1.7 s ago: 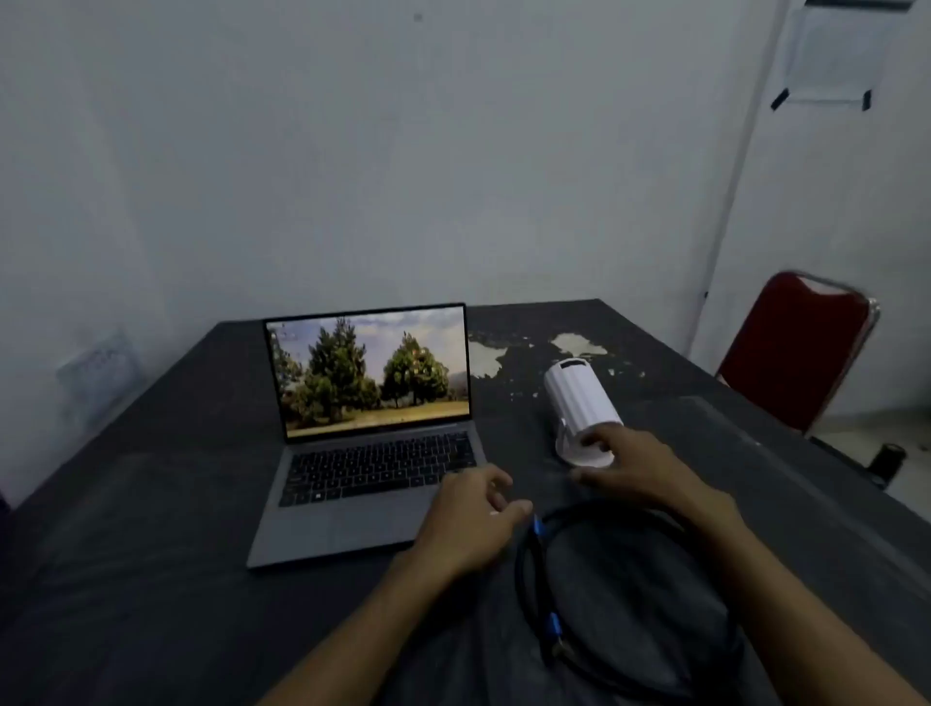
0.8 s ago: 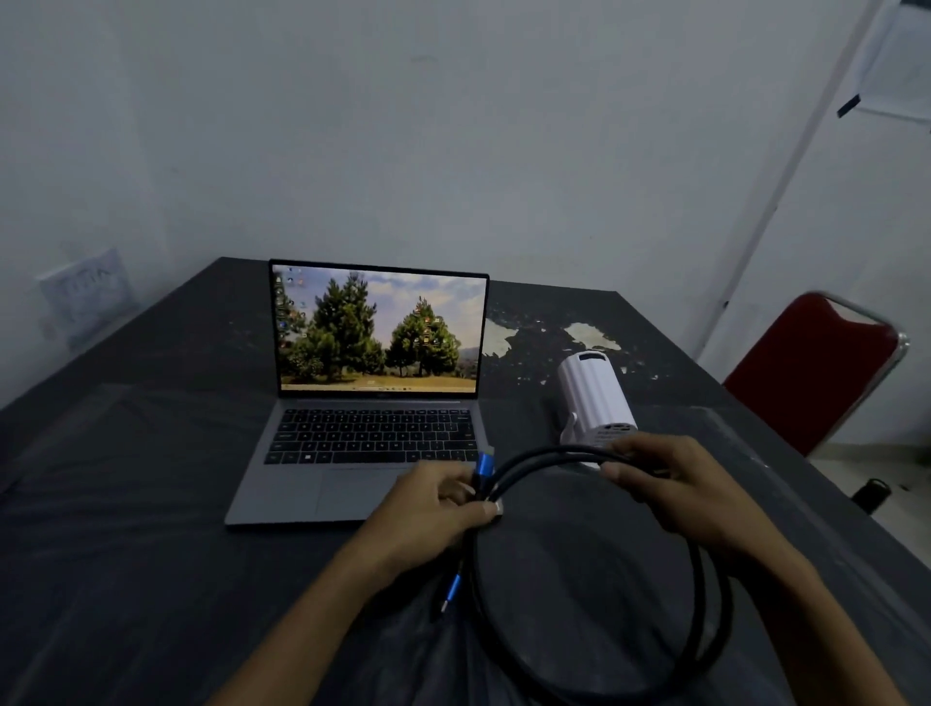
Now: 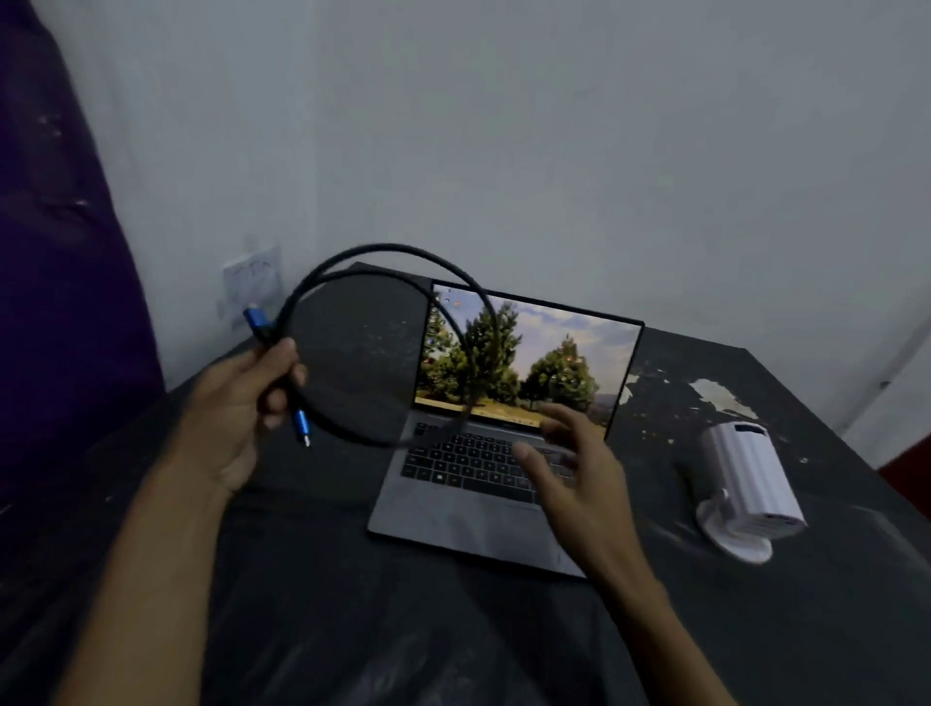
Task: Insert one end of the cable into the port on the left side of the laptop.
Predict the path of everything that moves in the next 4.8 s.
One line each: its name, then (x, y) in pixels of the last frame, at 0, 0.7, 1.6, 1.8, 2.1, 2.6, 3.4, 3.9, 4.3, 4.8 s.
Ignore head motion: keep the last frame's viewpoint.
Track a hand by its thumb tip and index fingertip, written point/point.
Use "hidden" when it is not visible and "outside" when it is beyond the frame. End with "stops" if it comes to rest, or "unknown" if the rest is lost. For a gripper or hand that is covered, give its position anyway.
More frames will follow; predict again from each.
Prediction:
black cable with blue connectors: (400, 250) (290, 369) (308, 356) (308, 359) (301, 354) (297, 341) (334, 343) (341, 343) stops
left hand: (294, 344)/(297, 361) (315, 406)/(316, 424) (311, 420)/(328, 421) (283, 427)/(292, 437) (248, 428)/(222, 406) (320, 454)/(316, 428) (381, 433)/(379, 424) (393, 433)/(398, 429) stops
right hand: (520, 443)/(538, 403) (348, 434)/(357, 409) (342, 417)/(352, 425) (332, 425)/(335, 422) (319, 441)/(341, 435) (440, 441)/(451, 422) (580, 500)/(604, 490) stops

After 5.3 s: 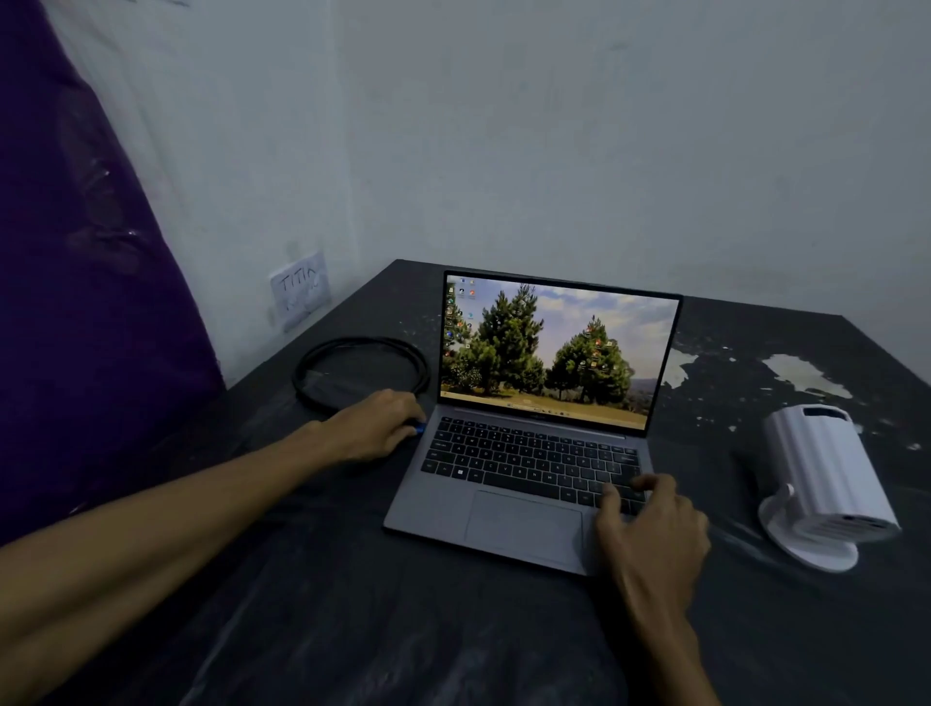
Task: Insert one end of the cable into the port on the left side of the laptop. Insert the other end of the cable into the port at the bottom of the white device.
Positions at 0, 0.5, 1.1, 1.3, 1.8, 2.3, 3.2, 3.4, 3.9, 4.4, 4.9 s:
black cable with blue connectors: (362, 341) (360, 342) (355, 338) (370, 294) (293, 264) (344, 244) (541, 123) (536, 67) (699, 190) (713, 352) (783, 393)
left hand: (413, 428)/(421, 421) (412, 430)/(422, 422) (402, 379)/(394, 368) (364, 313)/(356, 326) (284, 309)/(307, 311) (292, 335)/(314, 342) (203, 297)/(227, 298) (161, 290)/(181, 289) (279, 339)/(304, 341) (428, 390)/(451, 397) (704, 591)/(716, 570)
right hand: (611, 492)/(633, 492) (607, 492)/(630, 498) (610, 493)/(634, 492) (611, 493)/(633, 490) (437, 479)/(464, 426) (437, 390)/(425, 404) (551, 181)/(565, 122) (555, 136)/(560, 115) (683, 239)/(696, 249) (742, 364)/(734, 367) (861, 437)/(846, 420)

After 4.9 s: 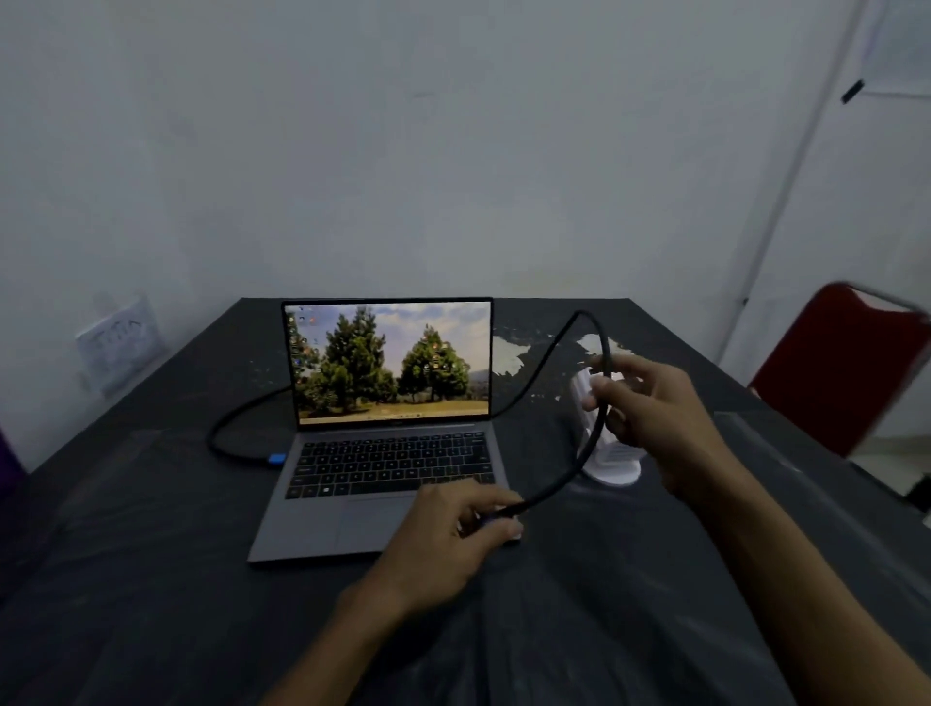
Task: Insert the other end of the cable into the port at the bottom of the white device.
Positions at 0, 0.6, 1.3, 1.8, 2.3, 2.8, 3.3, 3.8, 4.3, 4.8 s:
black cable with blue connectors: (545, 357) (538, 400) (553, 403) (550, 409) (550, 409) (546, 408) stops
left hand: (518, 516)/(526, 499) (579, 486)/(581, 474) (618, 482)/(609, 458) (637, 406)/(603, 434) (635, 412)/(595, 434) (637, 414)/(593, 434) (640, 414)/(594, 432) (636, 420)/(591, 435) (641, 419)/(569, 403) (648, 419)/(589, 378)
right hand: (596, 377)/(588, 368) (666, 499)/(699, 474) (630, 499)/(613, 480) (658, 490)/(652, 485) (658, 484)/(650, 487) (653, 484)/(649, 493) (648, 479)/(647, 492) (650, 478)/(648, 491) (641, 477)/(640, 479) (641, 482)/(638, 479)

